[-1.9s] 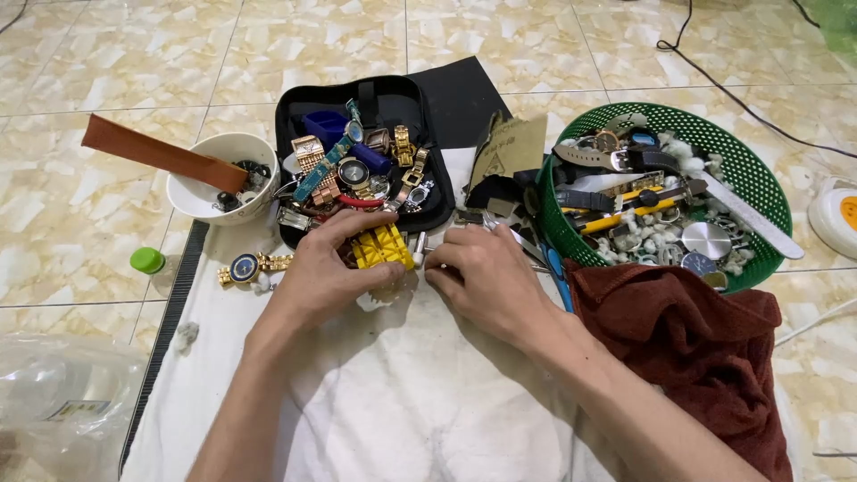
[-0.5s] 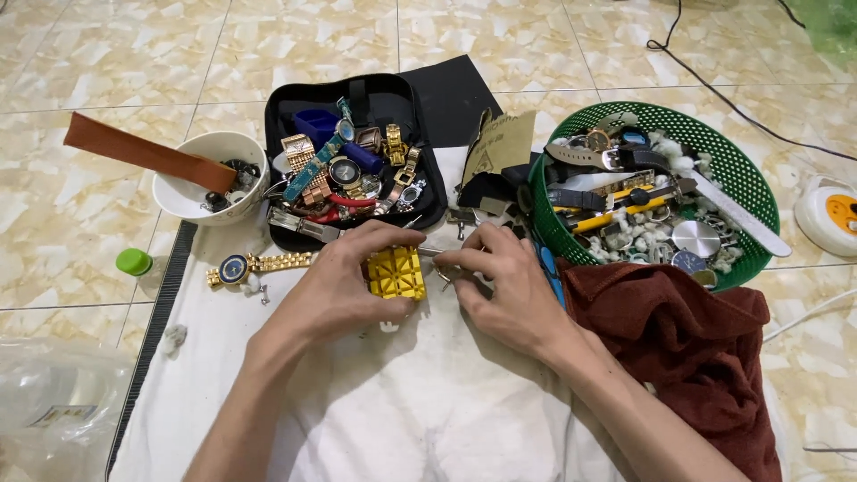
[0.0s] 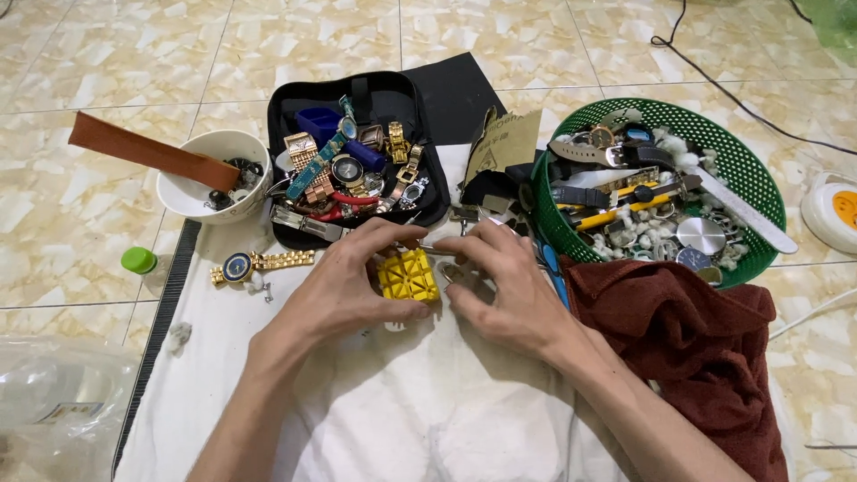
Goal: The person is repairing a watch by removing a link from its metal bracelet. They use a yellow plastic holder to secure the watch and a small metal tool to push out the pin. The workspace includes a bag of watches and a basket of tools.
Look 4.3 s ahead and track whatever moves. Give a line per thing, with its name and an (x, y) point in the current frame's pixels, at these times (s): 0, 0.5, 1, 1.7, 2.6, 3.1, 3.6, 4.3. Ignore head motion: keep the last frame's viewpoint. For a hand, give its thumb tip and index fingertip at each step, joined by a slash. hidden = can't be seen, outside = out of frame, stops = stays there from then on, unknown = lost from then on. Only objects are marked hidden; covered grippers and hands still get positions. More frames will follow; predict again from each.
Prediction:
rose-gold metal bracelet watch: hidden (360, 286) (353, 267) (408, 254) (412, 263) (415, 266) (421, 272) (421, 275)
left hand: (424, 320)/(419, 232) (357, 292)/(383, 226) (356, 288)/(375, 263) (402, 260)/(410, 243) (408, 274)/(406, 259) (408, 271)/(407, 262) (411, 279)/(408, 274) (406, 282)/(403, 275)
right hand: (454, 289)/(438, 251) (435, 313)/(425, 256) (426, 310)/(421, 248) (428, 261)/(423, 244) (433, 262)/(428, 252) (434, 271)/(429, 262) stops

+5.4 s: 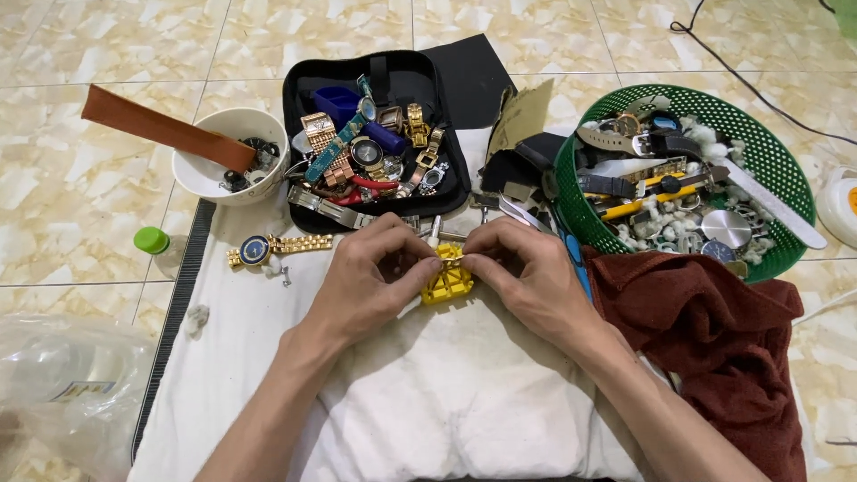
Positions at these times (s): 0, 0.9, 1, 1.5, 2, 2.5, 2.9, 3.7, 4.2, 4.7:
thin metal pin punch: hidden hidden hidden (407, 223) (436, 217) (446, 225) (448, 226) (447, 227) (456, 229) (457, 229)
left hand: (433, 263)/(435, 261) (423, 249)/(430, 250) (415, 242)/(431, 243) (402, 231)/(429, 208) (452, 226)/(453, 208) (457, 230)/(457, 219) (461, 230)/(458, 218) (458, 231)/(455, 222) (467, 234)/(464, 222) (468, 234)/(466, 221)

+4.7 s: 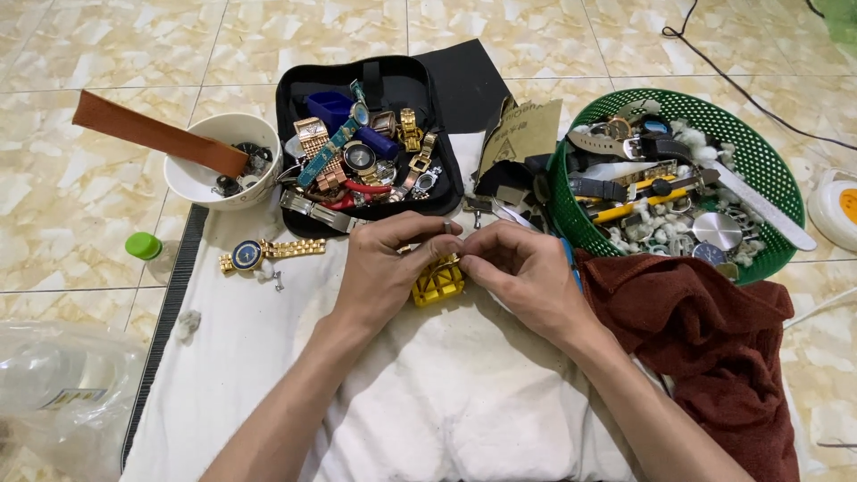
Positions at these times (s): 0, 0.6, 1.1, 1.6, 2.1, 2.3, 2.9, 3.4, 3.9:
left hand: (460, 238)/(457, 225) (459, 240)/(467, 229) (448, 242)/(458, 234) stops
right hand: (465, 262)/(462, 255) (464, 263)/(459, 254) (460, 263)/(455, 258) (499, 246)/(495, 236) (490, 245)/(491, 243) stops

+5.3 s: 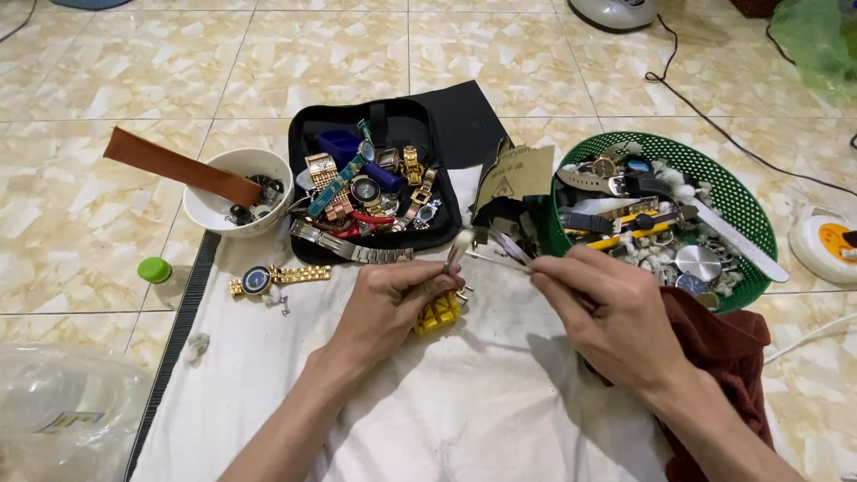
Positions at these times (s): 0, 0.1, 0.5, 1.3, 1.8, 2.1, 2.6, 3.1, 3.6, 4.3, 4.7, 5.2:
small metal hammer with white tip: (512, 266) (522, 256) (510, 268) (514, 267) (516, 268) (534, 264) (524, 255) (507, 281) (508, 278) (524, 255) (519, 261) (523, 255)
left hand: (453, 284)/(462, 277) (452, 283)/(461, 276) (445, 285)/(456, 270) (448, 287)/(456, 272) (442, 286)/(456, 271) (442, 283)/(458, 269) (439, 284)/(456, 270) (435, 290)/(452, 267) (437, 287)/(453, 271) stops
right hand: (541, 268)/(527, 269) (540, 275)/(529, 270) (536, 295)/(524, 281) (539, 298)/(530, 284) (539, 304)/(526, 291) (553, 290)/(551, 272) (541, 293)/(531, 278) (524, 303)/(518, 287) (532, 302)/(520, 293) (540, 296)/(524, 288) (526, 300)/(519, 285) (534, 299)/(523, 286)

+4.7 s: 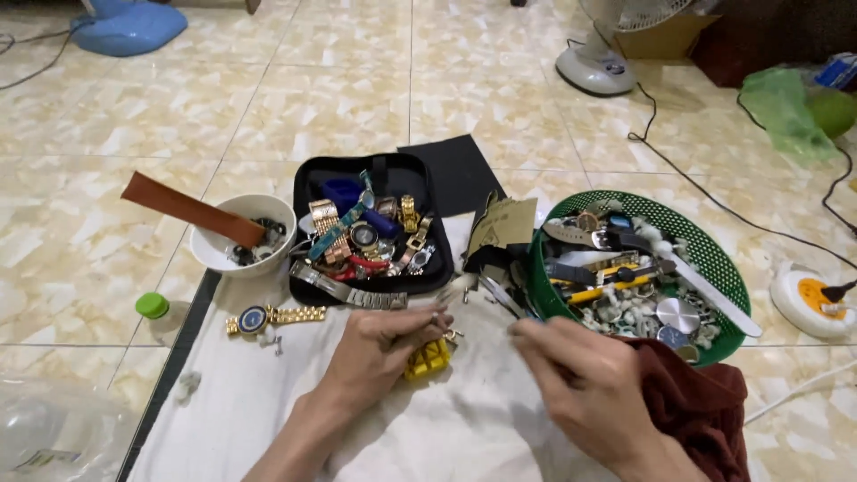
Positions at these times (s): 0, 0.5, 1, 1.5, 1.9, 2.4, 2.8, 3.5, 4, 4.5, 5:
rose-gold metal bracelet watch: (450, 336) (452, 332) (452, 330) (451, 334) (450, 333) (438, 330) (425, 339) (440, 316) (439, 313) (435, 313) (430, 314)
thin metal pin punch: (442, 317) (442, 312) (441, 311) (441, 314) (437, 312) (436, 310) (429, 317) (454, 294) (459, 294) (461, 295) (455, 307)
small metal hammer with white tip: (506, 308) (509, 303) (515, 312) (501, 310) (473, 330) (464, 314) stops
left hand: (429, 329)/(446, 310) (435, 330)/(446, 311) (434, 326)/(447, 310) (436, 329)/(447, 313) (437, 322)/(447, 309) (427, 311)/(436, 306) (422, 317)/(440, 299) (423, 316)/(437, 297) (432, 316)/(437, 301) (428, 307)/(430, 298) (426, 311)/(430, 305)
right hand: (513, 344)/(508, 329) (520, 344)/(511, 331) (536, 333)/(531, 319) (518, 349)/(509, 337) (487, 341)/(478, 322) (440, 338)/(433, 309) (435, 337)/(423, 326) (434, 310)/(430, 306) (433, 313)/(430, 306) (451, 305)/(444, 299) (446, 314)/(440, 317)

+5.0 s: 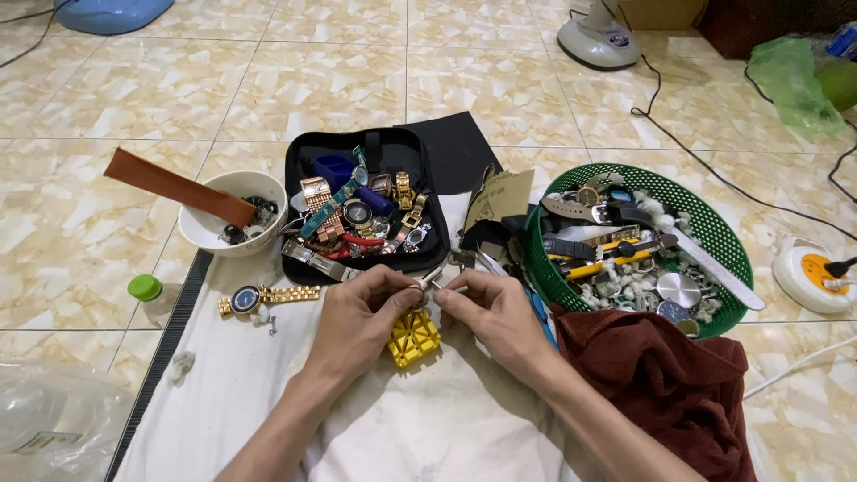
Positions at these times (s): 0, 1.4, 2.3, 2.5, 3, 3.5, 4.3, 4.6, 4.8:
yellow plastic bracelet holder: (412, 337) (412, 337) (412, 337) (412, 337) (412, 337) (412, 337) (444, 285) (450, 276) (451, 276)
rose-gold metal bracelet watch: (420, 296) (420, 294) (421, 292) (424, 293) (424, 292) (413, 284) (390, 276) (396, 283) hidden
thin metal pin punch: (446, 288) (448, 289) (438, 290) (439, 289) (438, 289) (440, 291) (444, 310) (446, 317) (446, 317)
left hand: (417, 293)/(421, 286) (421, 299)/(426, 282) (417, 289)/(421, 278) (423, 287)/(426, 277) (421, 293)/(425, 278) (408, 279)/(416, 267) (382, 263)/(386, 252) (389, 281)/(407, 270) (405, 292)/(423, 295)
right hand: (437, 295)/(431, 299) (443, 296)/(435, 295) (438, 310)/(438, 312) (442, 309)/(444, 309) (440, 303)/(446, 302) (444, 302)/(452, 303) (452, 306)/(468, 312) (458, 300)/(473, 310) (460, 301)/(471, 309)

